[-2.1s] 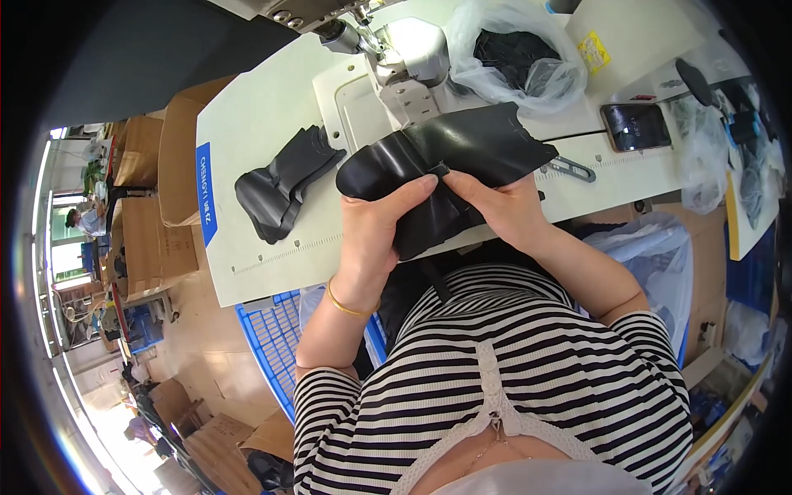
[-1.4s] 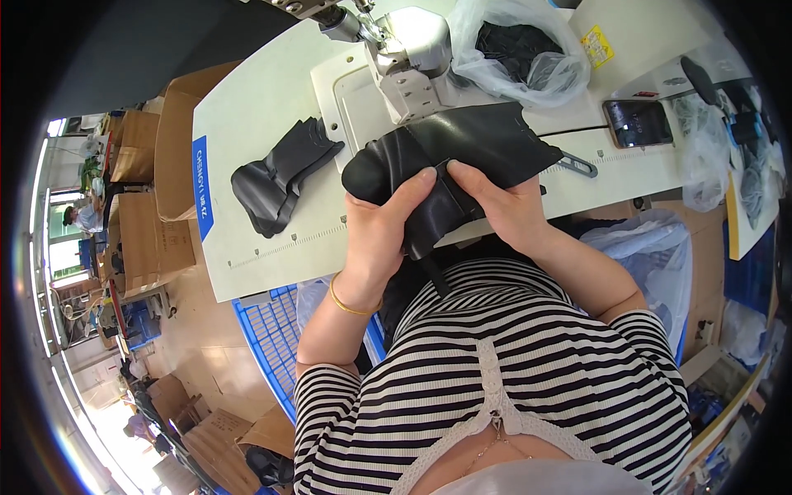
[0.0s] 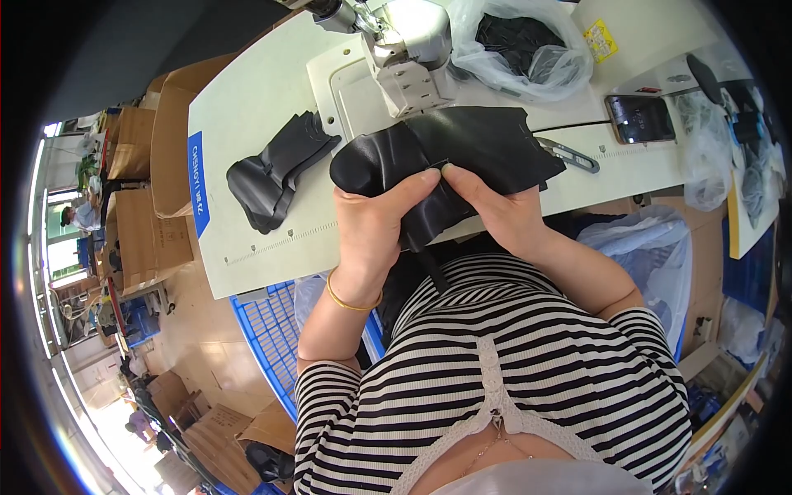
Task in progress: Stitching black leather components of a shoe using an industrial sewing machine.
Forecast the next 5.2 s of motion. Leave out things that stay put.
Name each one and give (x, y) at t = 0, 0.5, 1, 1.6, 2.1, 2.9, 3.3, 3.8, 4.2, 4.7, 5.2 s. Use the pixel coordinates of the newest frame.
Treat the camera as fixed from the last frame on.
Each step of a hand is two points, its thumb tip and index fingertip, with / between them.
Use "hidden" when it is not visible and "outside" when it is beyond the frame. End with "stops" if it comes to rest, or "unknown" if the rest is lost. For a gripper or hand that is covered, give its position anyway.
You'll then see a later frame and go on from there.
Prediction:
black leather shoe piece: (439, 158) (437, 158) (422, 131) (397, 67) (392, 51) (397, 52) (395, 51) (394, 52) (387, 47) (384, 58) (380, 128)
left hand: (431, 171)/(420, 145) (430, 171)/(417, 147) (403, 144)/(393, 115) (369, 76)/(369, 66) (358, 46)/(362, 42) (360, 43)/(361, 35) (358, 42)/(359, 32) (362, 41)/(360, 31) (354, 42)/(351, 31) (316, 37)/(325, 32) (316, 129)/(323, 119)
right hand: (450, 176)/(446, 149) (450, 176)/(441, 147) (481, 103)/(468, 105) (451, 28)/(449, 33) (450, 13)/(447, 16) (448, 8)/(441, 14) (449, 7)/(441, 15) (450, 9)/(442, 15) (443, 6)/(440, 15) (451, 12)/(442, 20) (451, 104)/(446, 118)

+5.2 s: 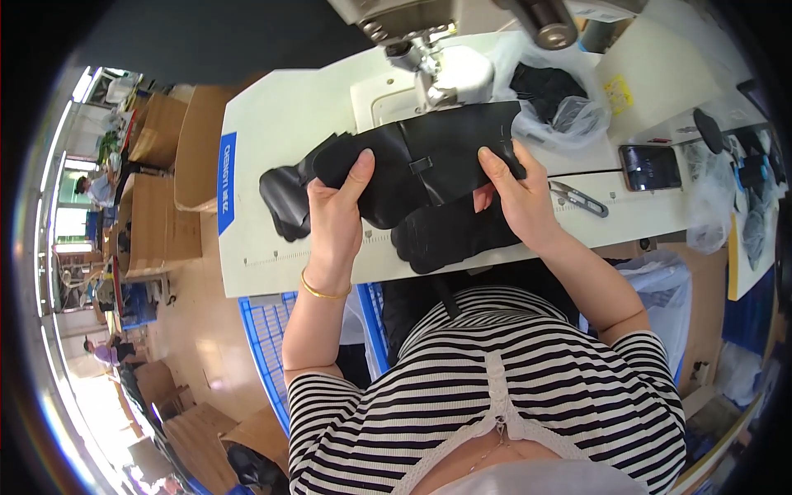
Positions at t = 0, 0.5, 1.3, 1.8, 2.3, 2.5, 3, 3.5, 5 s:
black leather shoe piece: (418, 161) (319, 178) (314, 182) stops
black leather shoe piece: (458, 235) (458, 235) (457, 216) (455, 217) (437, 214) (442, 207) (455, 218) (481, 231) (490, 227)
small black strap tab: hidden hidden hidden (557, 110) (446, 231) (445, 224) (453, 217) (478, 238) (490, 229)
left hand: (366, 153)/(372, 145) (284, 169)/(278, 169) (426, 207)/(428, 199) (432, 217)/(428, 211) (424, 213)/(426, 208) (436, 220)/(435, 221) (446, 223)/(439, 208) (464, 244)/(461, 211) (472, 238)/(468, 207)
right hand: (486, 148)/(479, 159) (460, 260)/(440, 217) (553, 103)/(555, 95) (554, 101)/(554, 101) (458, 225)/(455, 223) (451, 228)/(452, 227) (475, 273)/(471, 274) (496, 228)/(488, 215) (487, 244)/(491, 225)

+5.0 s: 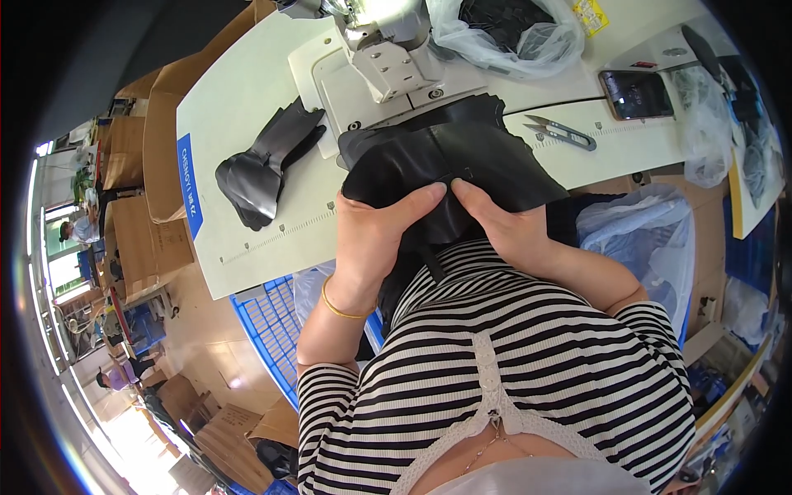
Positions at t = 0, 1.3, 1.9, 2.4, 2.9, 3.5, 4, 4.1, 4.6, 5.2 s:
black leather shoe piece: (448, 176) (370, 29) (373, 29) (365, 29) (365, 33) (407, 105) (408, 115) (409, 117) (420, 121) (421, 118)
small black strap tab: (455, 177) hidden hidden hidden hidden (408, 115) (406, 124) (407, 124) (417, 131) (421, 131)
left hand: (435, 192)/(425, 156) (336, 28)/(329, 19) (337, 31)/(330, 17) (327, 27)/(329, 17) (316, 49)/(325, 36) (383, 124)/(378, 102) (399, 134)/(385, 105) (401, 135)/(386, 106) (408, 139)/(391, 108) (400, 134)/(384, 105)
right hand: (456, 195)/(456, 173) outside outside outside outside (433, 119)/(429, 95) (433, 131)/(431, 108) (433, 130)/(430, 109) (435, 134)/(434, 111) (437, 133)/(439, 108)

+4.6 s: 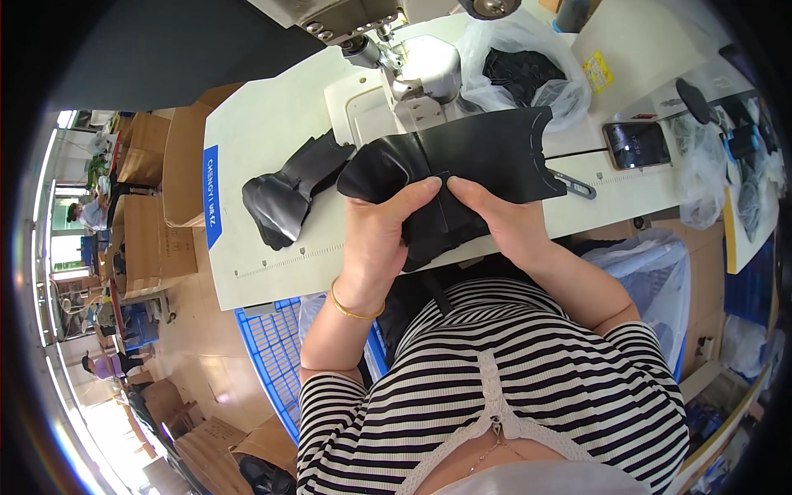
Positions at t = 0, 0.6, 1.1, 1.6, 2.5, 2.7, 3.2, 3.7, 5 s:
black leather shoe piece: (445, 168) (448, 167) (445, 165) (412, 112) (406, 82) (405, 82) (405, 80) (360, 93) (297, 188)
black leather shoe piece: (443, 246) (443, 246) (443, 246) (443, 246) (443, 246) (443, 246) (443, 246) (443, 246) (451, 203)
small black strap tab: (442, 177) (446, 178) (440, 174) (408, 114) hidden hidden hidden hidden hidden
left hand: (434, 184)/(422, 155) (429, 179)/(417, 152) (430, 182)/(418, 149) (394, 118)/(393, 105) (379, 76)/(379, 71) (379, 77)/(379, 72) (369, 75)/(373, 70) (297, 102)/(299, 95) (418, 203)/(419, 195)
right hand: (457, 181)/(457, 161) (459, 181)/(462, 159) (456, 179)/(457, 157) (475, 83)/(468, 96) (460, 43)/(451, 50) (459, 44)/(451, 50) (453, 42)/(449, 51) (471, 81)/(465, 63) (522, 81)/(524, 74)

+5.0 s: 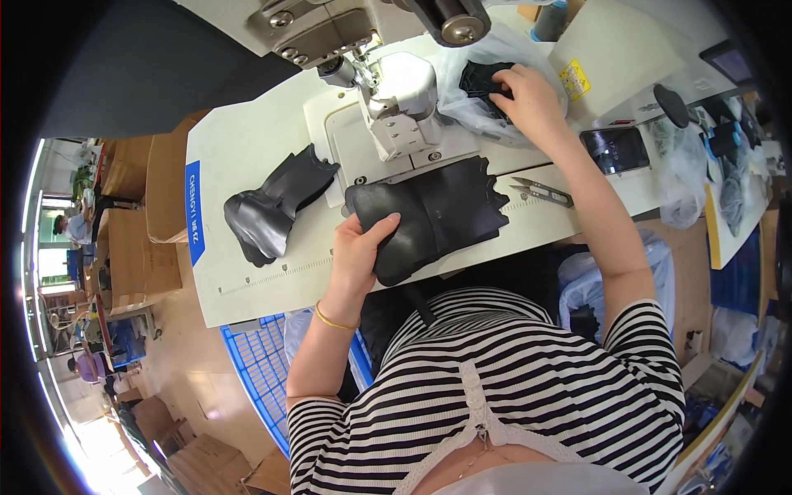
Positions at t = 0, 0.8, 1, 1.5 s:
left hand: (396, 217)/(397, 209) (406, 219)/(409, 218) (411, 226)/(410, 220) (424, 238)/(413, 215)
right hand: (498, 91)/(500, 84) (428, 231)/(431, 245) (431, 247)/(443, 268) (463, 221)/(455, 208)

